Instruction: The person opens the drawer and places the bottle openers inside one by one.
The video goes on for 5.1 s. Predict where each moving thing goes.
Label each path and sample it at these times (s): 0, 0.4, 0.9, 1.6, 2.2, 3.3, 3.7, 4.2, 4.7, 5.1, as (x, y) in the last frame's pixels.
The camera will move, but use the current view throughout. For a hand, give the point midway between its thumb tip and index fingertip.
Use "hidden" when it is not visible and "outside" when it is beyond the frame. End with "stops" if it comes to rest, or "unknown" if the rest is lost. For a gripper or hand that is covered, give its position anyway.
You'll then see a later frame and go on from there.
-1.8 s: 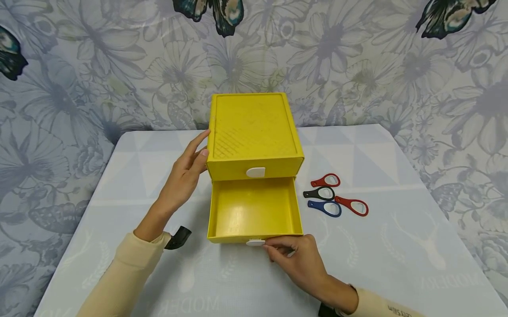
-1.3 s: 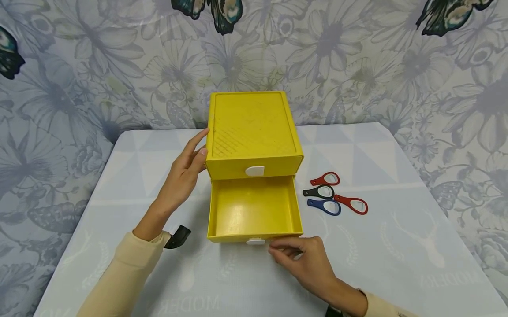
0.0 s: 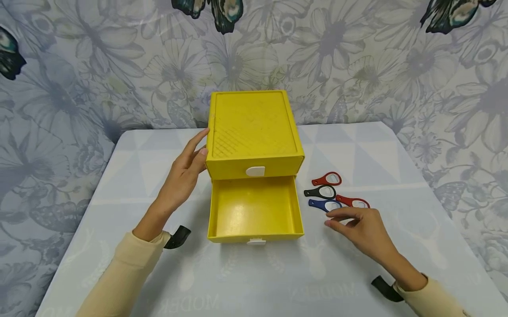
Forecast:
red bottle opener: (353, 203) (353, 203) (353, 203) (350, 203) (352, 202) (329, 195) (306, 200) (273, 206) (249, 213) (241, 212)
right hand: (327, 223) (347, 209) (356, 208) (353, 208) (354, 206) (332, 201) (311, 206) (279, 213) (254, 220) (245, 218)

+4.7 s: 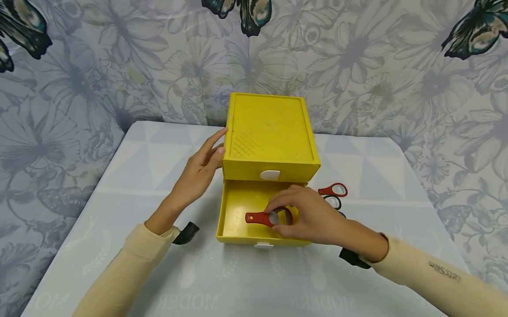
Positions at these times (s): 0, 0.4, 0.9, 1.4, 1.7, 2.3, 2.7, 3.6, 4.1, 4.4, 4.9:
red bottle opener: (269, 217) (258, 216) (254, 220) (249, 225) stops
right hand: (269, 225) (259, 221) (253, 224) (250, 228) (251, 225) (265, 220) (278, 214) (309, 202) (318, 202) (322, 210) (328, 215)

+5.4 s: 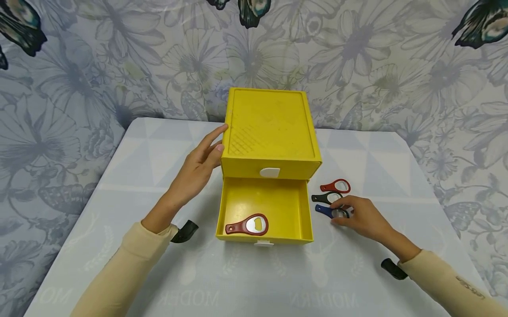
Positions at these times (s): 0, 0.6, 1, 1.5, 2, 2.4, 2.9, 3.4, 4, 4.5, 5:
blue bottle opener: (333, 212) (333, 213) (333, 213) (336, 211) (336, 205) (331, 204) (328, 205) (331, 205) (315, 203) (301, 205) (285, 210)
right hand: (332, 216) (332, 217) (332, 218) (333, 215) (335, 209) (330, 208) (328, 209) (330, 209) (315, 207) (302, 209) (286, 215)

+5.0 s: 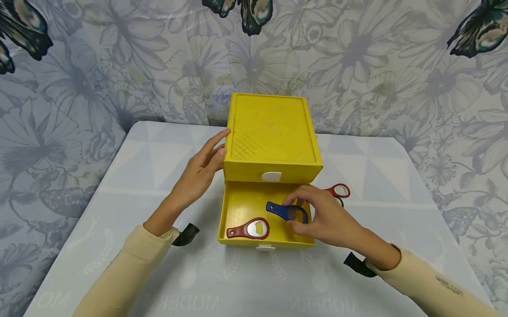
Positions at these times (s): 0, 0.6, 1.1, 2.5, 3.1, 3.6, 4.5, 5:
blue bottle opener: (287, 212) (280, 208) (275, 208) (283, 208) stops
right hand: (288, 218) (279, 214) (278, 213) (293, 242) (289, 273) (278, 266) (272, 255) (273, 245)

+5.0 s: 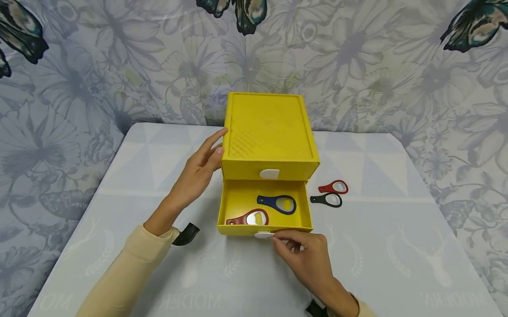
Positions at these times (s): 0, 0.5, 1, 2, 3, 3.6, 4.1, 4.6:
yellow plastic drawer with white handle: (264, 203) (265, 197) (265, 191) (265, 186) stops
yellow plastic drawer with white handle: hidden hidden hidden (261, 198) (261, 198) (261, 199) (261, 205) (261, 213)
right hand: (272, 242) (272, 228) (272, 208) (271, 193) (268, 203) (268, 203) (268, 218) (269, 236)

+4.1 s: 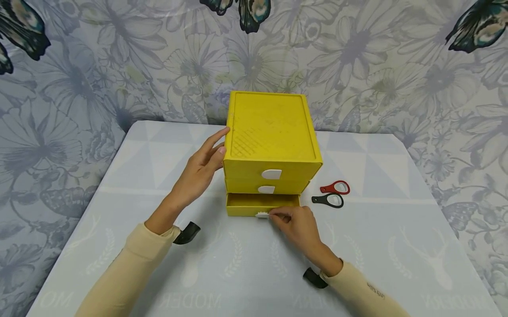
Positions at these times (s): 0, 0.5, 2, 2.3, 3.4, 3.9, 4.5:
yellow plastic drawer with white handle: (263, 205) (263, 212) (263, 225) stops
right hand: (269, 218) (270, 236) (270, 269) (272, 270) (309, 221) (322, 208) (330, 201)

